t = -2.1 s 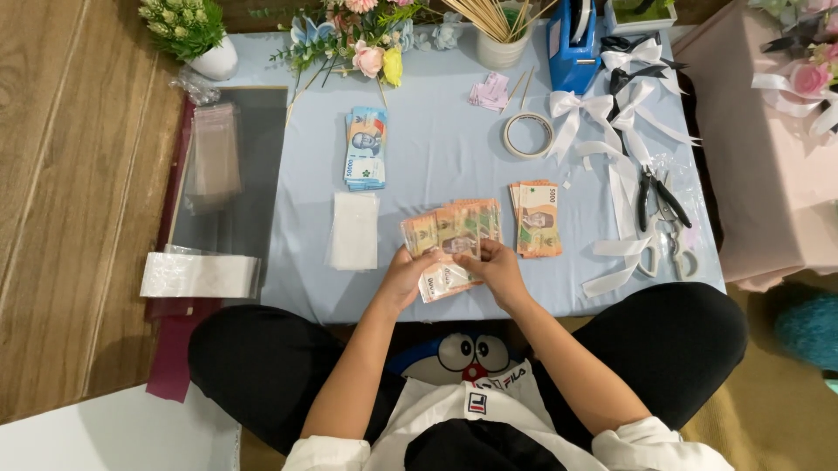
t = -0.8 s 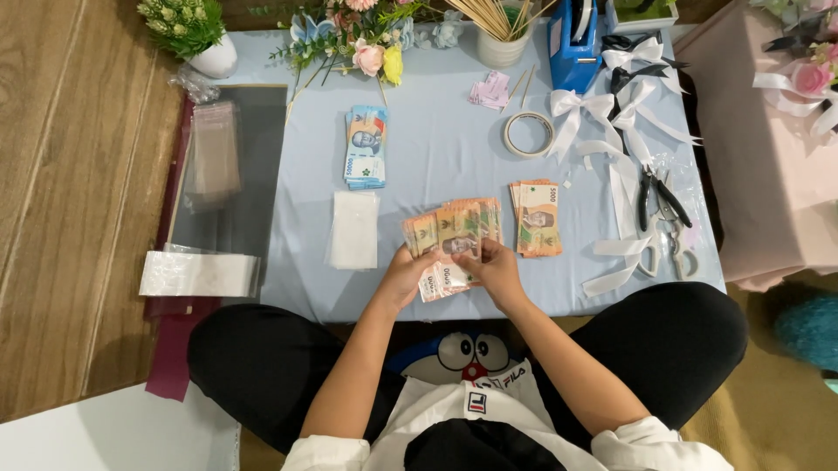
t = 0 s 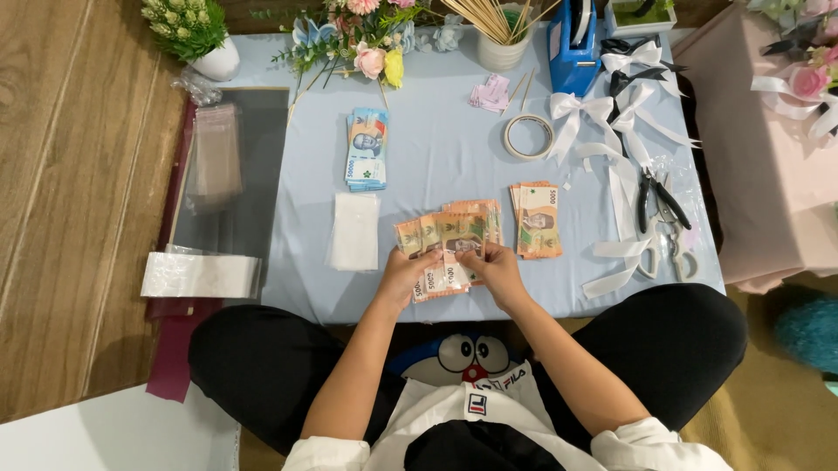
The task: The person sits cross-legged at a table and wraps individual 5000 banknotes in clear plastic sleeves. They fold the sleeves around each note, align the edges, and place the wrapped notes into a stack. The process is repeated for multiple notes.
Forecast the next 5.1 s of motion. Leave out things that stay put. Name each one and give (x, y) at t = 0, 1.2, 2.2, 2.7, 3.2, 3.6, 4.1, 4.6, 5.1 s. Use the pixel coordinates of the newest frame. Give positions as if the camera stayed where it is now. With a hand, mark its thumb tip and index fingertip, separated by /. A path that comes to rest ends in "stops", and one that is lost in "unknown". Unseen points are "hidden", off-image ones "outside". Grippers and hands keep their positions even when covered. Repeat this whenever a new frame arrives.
left hand: (448, 254)/(434, 238) (446, 246)/(444, 237) (429, 247)/(419, 232) (442, 248)/(442, 237) (432, 238)/(427, 232) (432, 240)/(423, 232) (447, 251)/(438, 237) (422, 239)/(415, 229) (434, 242)/(424, 229)
right hand: (460, 256)/(466, 264) (452, 256)/(464, 245) (470, 252)/(494, 225) (455, 259)/(466, 252) (467, 253)/(477, 257) (455, 252)/(470, 231) (457, 261)/(466, 265) (474, 252)/(493, 237) (456, 250)/(471, 241)

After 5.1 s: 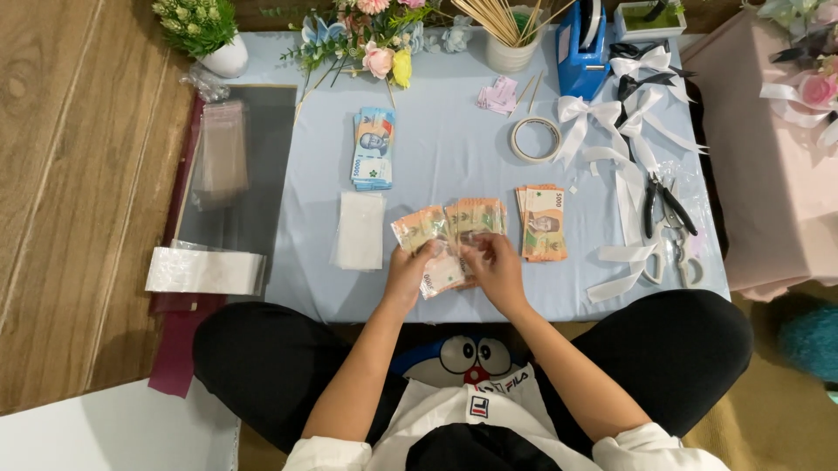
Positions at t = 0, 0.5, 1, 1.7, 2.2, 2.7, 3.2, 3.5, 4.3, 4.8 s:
bundle of sleeved orange 5000 banknotes: (448, 245) (456, 246) (459, 242) (456, 244) (470, 239) (478, 240) (473, 240) (479, 241) (470, 246) (458, 250)
left hand: (439, 242)/(429, 230) (449, 250)/(441, 233) (430, 243)/(417, 230) (446, 239)/(444, 229) (438, 243)/(427, 231) (468, 263)/(450, 233) (455, 262)/(429, 232) (456, 261)/(436, 237) (462, 270)/(438, 245) (450, 266)/(408, 220)
right hand: (461, 251)/(476, 243) (459, 259)/(467, 258) (482, 250)/(493, 244) (455, 261)/(466, 252) (477, 255)/(500, 230) (484, 247)/(519, 226) (477, 252)/(492, 228) (485, 249)/(502, 232) (467, 257)/(491, 228) (489, 254)/(469, 225)

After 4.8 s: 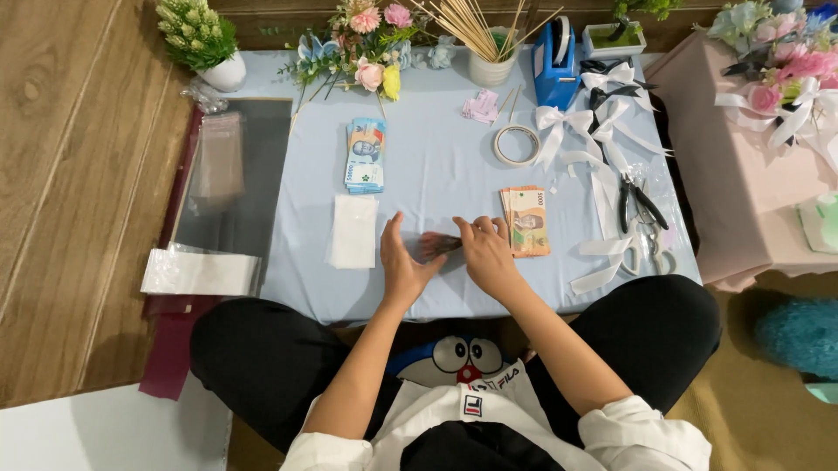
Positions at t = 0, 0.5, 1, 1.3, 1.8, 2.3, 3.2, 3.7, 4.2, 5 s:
bundle of sleeved orange 5000 banknotes: (448, 243) (450, 231) (449, 231) (454, 228) (451, 228) (450, 230) (446, 239) (449, 241) (457, 245) (448, 246)
left hand: (441, 259)/(400, 215) (452, 247)/(423, 213) (448, 249)/(426, 217) (448, 249)/(425, 215) (446, 249)/(422, 215) (442, 248)/(422, 216) (443, 250)/(421, 220) (455, 244)/(449, 240) (441, 253)/(447, 250) (436, 259)/(435, 243)
right hand: (477, 246)/(458, 219) (450, 247)/(434, 221) (447, 254)/(463, 213) (509, 238)/(514, 218) (499, 230)/(499, 209) (480, 236)/(485, 207) (464, 240)/(464, 242) (450, 263)/(450, 254) (468, 266)/(475, 215) (466, 253)/(468, 244)

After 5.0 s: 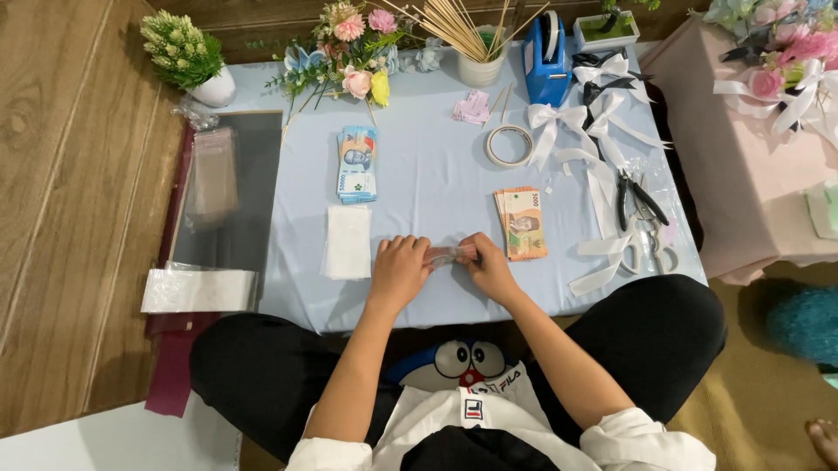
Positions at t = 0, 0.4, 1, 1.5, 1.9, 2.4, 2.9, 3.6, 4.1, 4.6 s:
bundle of sleeved orange 5000 banknotes: (439, 254) (436, 256) (447, 254) (429, 198) (410, 141) (409, 149) (410, 152) (404, 160) stops
left hand: (427, 267)/(426, 251) (421, 271)/(418, 247) (440, 259)/(427, 252) (427, 200)/(410, 198) (411, 151)/(400, 161) (416, 154)/(402, 178) (421, 149)/(412, 175) (425, 267)/(401, 259) (349, 243)/(316, 231) (335, 235)/(332, 233)
right hand: (459, 259)/(460, 250) (458, 261)/(459, 254) (466, 263)/(467, 247) (526, 228)/(531, 211) (543, 221)/(544, 209) (549, 219)/(550, 208) (549, 220)/(551, 206) (538, 221)/(540, 208) (514, 236)/(515, 223) (492, 244)/(493, 230)

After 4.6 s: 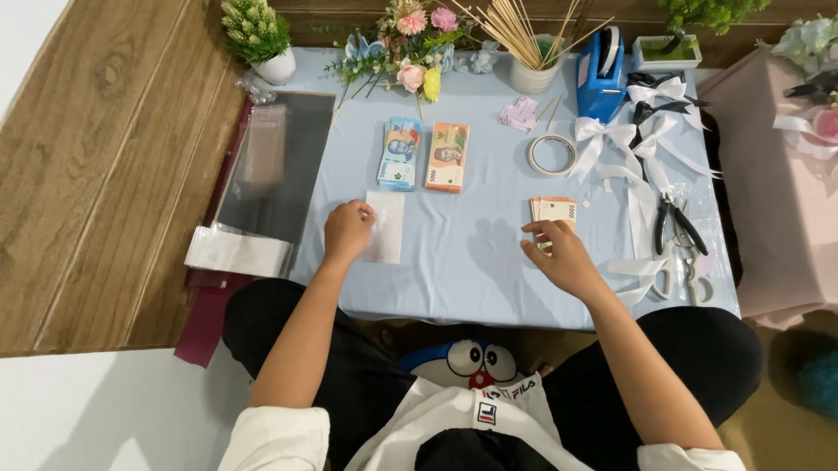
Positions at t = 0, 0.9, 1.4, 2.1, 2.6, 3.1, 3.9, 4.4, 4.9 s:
clear plastic sleeve: (382, 226) (479, 255) (484, 263) (486, 238) (468, 250) (450, 221) (441, 212) (439, 215) (447, 216)
single orange 5000 banknote: (557, 225) (557, 225) (557, 225) (557, 225) (557, 225) (557, 225) (555, 232) (527, 239) (498, 255)
left hand: (372, 218)/(369, 216) (479, 249)/(486, 245) (490, 248)/(489, 251) (444, 245)/(444, 244) (465, 227)/(429, 216) (449, 227)/(455, 202) (447, 222)/(454, 208) (447, 213)/(444, 197) (454, 215)/(451, 196)
right hand: (525, 247)/(528, 233) (489, 246)/(490, 241) (497, 246)/(497, 246) (523, 233)/(520, 233) (480, 261)/(471, 262) (482, 259)/(484, 251) (552, 232)/(582, 220) (533, 223)/(530, 221) (512, 242)/(518, 214)

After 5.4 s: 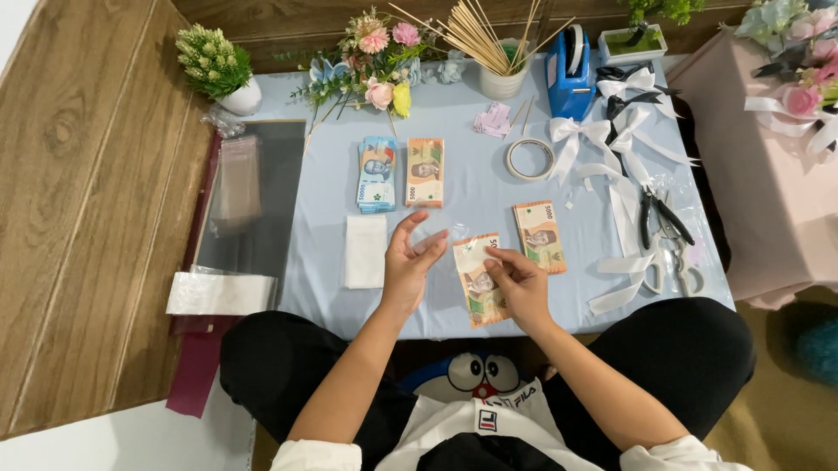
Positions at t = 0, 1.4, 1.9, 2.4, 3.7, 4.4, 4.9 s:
clear plastic sleeve: (436, 235) (433, 234) (437, 235) (445, 240) (457, 253) (465, 254) (467, 252)
single orange 5000 banknote: (483, 280) (473, 284) (477, 288) (483, 287) (472, 271) (467, 256) (469, 254)
left hand: (442, 241)/(423, 215) (457, 247)/(434, 216) (459, 255)/(439, 220) (463, 258)/(449, 223) (467, 259)/(445, 222) (462, 253)/(436, 221) (463, 259)/(431, 249)

